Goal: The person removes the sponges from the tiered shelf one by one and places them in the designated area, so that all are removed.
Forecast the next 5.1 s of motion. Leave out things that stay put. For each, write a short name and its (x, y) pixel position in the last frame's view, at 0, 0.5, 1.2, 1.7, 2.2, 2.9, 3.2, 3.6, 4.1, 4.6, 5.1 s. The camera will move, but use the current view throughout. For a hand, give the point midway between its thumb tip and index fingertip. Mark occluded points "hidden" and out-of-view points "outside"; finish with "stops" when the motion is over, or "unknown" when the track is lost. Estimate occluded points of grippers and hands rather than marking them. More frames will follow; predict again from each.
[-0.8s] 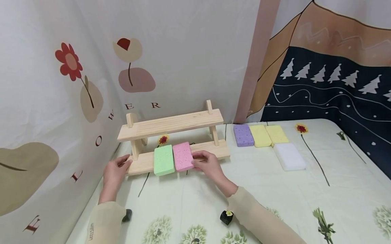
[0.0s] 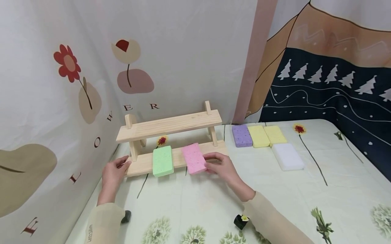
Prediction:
pink sponge: (194, 159) (206, 158) (222, 156) (233, 155) (246, 155) (260, 156) (262, 156) stops
right hand: (199, 161) (211, 160) (228, 158) (239, 157) (253, 157) (266, 159) (268, 160) (267, 162) (269, 162) (269, 161) (265, 159)

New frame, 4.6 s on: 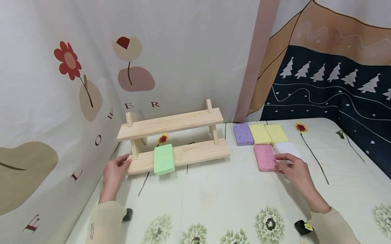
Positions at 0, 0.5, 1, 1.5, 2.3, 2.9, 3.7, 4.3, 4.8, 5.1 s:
right hand: (270, 160) (267, 158) (259, 157) (249, 157) (233, 156) (219, 155) (202, 157) (185, 161) (172, 163) (167, 162)

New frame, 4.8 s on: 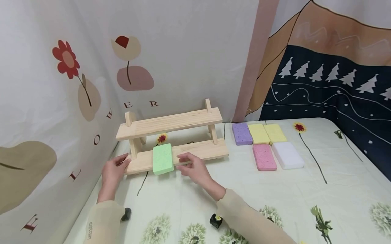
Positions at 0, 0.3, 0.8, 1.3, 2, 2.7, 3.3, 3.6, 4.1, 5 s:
green sponge: (163, 159) (163, 159) (162, 160) (165, 162) (180, 162) (199, 157) (219, 153) (227, 153) (241, 152) (244, 157)
right hand: (171, 162) (166, 162) (165, 162) (170, 163) (186, 164) (207, 159) (226, 156) (236, 156) (248, 157) (250, 163)

